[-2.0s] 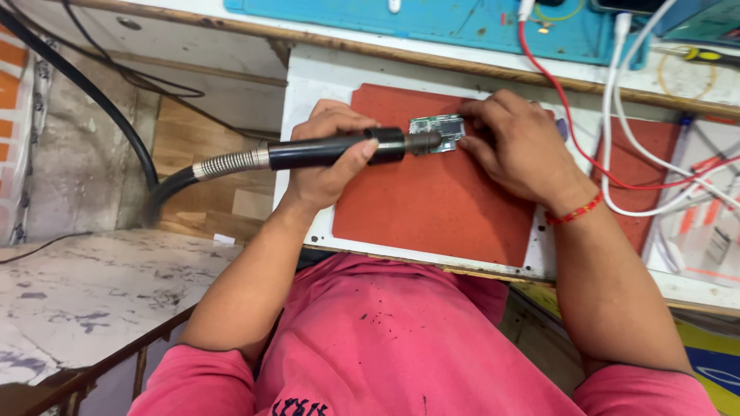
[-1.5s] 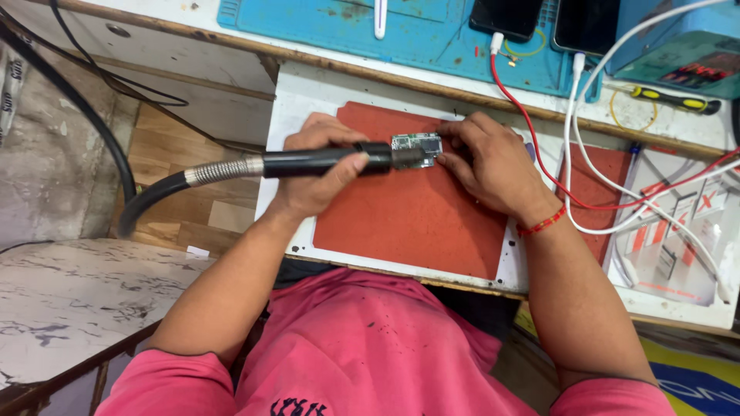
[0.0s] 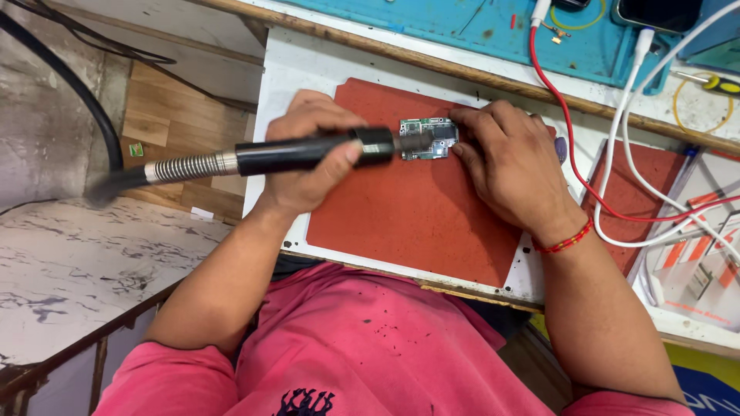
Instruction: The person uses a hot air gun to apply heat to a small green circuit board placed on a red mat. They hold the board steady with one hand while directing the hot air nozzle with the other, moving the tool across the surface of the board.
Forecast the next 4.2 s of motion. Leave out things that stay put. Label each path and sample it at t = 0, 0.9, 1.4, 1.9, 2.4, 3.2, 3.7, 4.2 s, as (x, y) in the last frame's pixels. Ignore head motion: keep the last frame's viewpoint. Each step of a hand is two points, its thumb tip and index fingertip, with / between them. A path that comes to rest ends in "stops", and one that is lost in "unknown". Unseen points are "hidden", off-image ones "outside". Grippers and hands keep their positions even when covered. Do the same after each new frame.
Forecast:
black hot air gun: (310, 153) (303, 145) (295, 131) (302, 133) (304, 141) (312, 148) (313, 146) (317, 150)
left hand: (359, 147)/(355, 127) (353, 138)/(353, 116) (345, 126)/(344, 113) (352, 131)/(349, 115) (358, 137)/(351, 119) (366, 151)/(363, 127) (370, 151)/(363, 125) (372, 158)/(366, 133)

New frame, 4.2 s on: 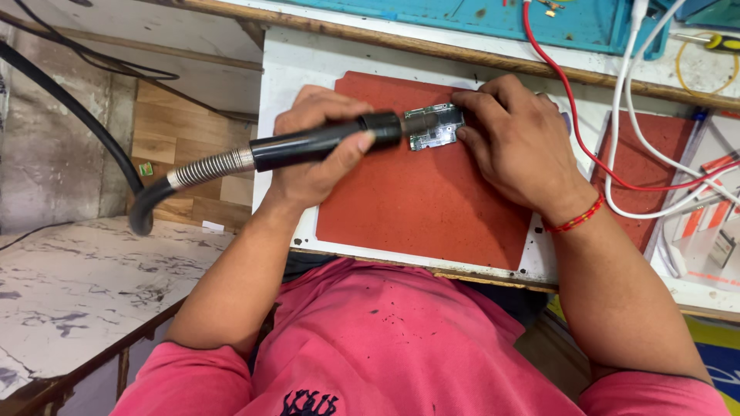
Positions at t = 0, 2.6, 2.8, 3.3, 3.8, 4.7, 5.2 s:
left hand: (375, 145)/(368, 121) (359, 151)/(353, 134) (355, 140)/(354, 121) (351, 127)/(345, 108) (352, 127)/(346, 107) (371, 156)/(368, 134) (364, 157)/(364, 134)
right hand: (461, 131)/(458, 98) (463, 134)/(464, 120) (455, 141)/(455, 108) (459, 133)/(460, 105) (458, 134)/(458, 102) stops

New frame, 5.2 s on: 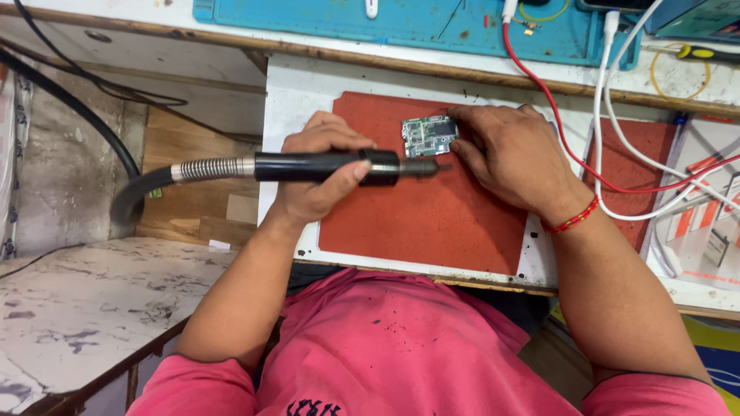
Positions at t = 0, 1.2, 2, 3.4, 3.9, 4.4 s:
right hand: (454, 146)/(453, 112) (458, 143)/(461, 113) (457, 143)/(460, 113) (456, 152)/(455, 123) (456, 151)/(451, 118) (459, 147)/(466, 123)

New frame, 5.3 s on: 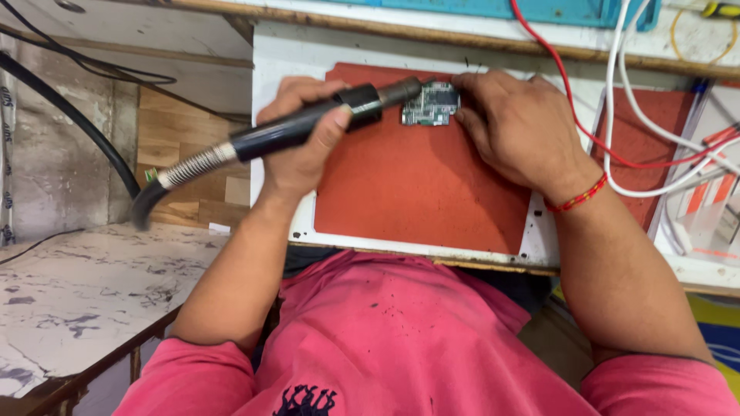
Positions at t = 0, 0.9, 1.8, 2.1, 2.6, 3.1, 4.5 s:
black hot air gun: (301, 125) (313, 144) (295, 122) (300, 126) (297, 124) (301, 122) (306, 146)
left hand: (345, 113)/(338, 93) (366, 143)/(363, 121) (333, 107)/(330, 89) (345, 117)/(339, 96) (338, 114)/(333, 95) (342, 107)/(332, 90) (355, 146)/(347, 122)

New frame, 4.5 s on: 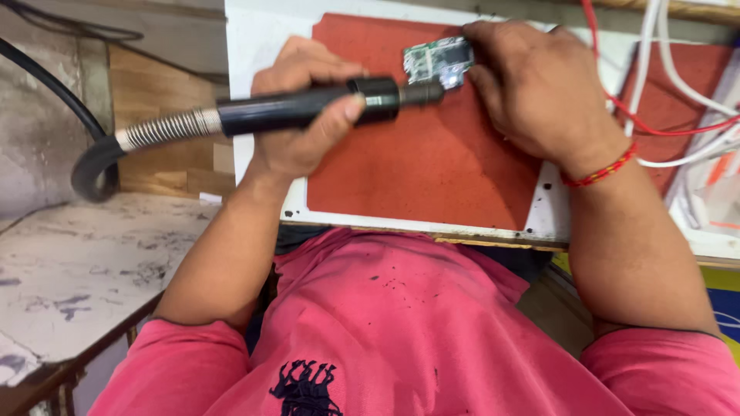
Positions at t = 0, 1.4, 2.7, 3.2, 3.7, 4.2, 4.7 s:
black hot air gun: (305, 106) (310, 94) (285, 84) (291, 88) (293, 88) (293, 97) (319, 102)
small green circuit board: (438, 64) (440, 59) (451, 69) (455, 65) (454, 60) (449, 61) (446, 60)
left hand: (359, 106)/(351, 78) (364, 90)/(357, 68) (323, 61)/(326, 50) (337, 67)/(332, 54) (344, 72)/(337, 55) (348, 88)/(343, 66) (373, 103)/(364, 66)
right hand: (472, 72)/(476, 38) (471, 64)/(471, 27) (447, 100)/(454, 41) (464, 93)/(459, 37) (471, 85)/(481, 31) (484, 72)/(485, 34) (472, 75)/(478, 32)

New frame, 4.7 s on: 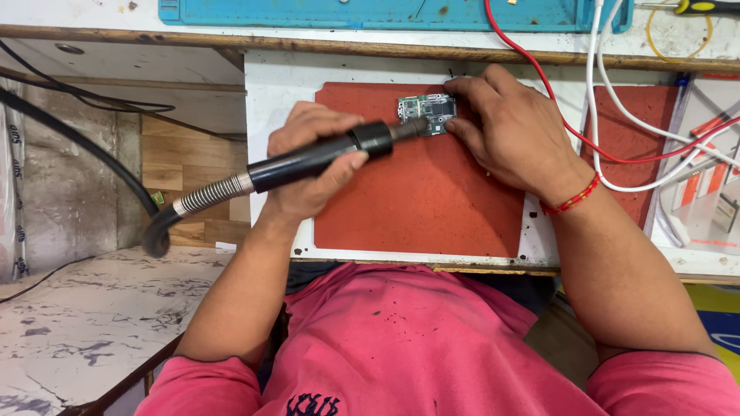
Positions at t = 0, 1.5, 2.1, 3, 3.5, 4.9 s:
small green circuit board: (427, 114) (420, 127) stops

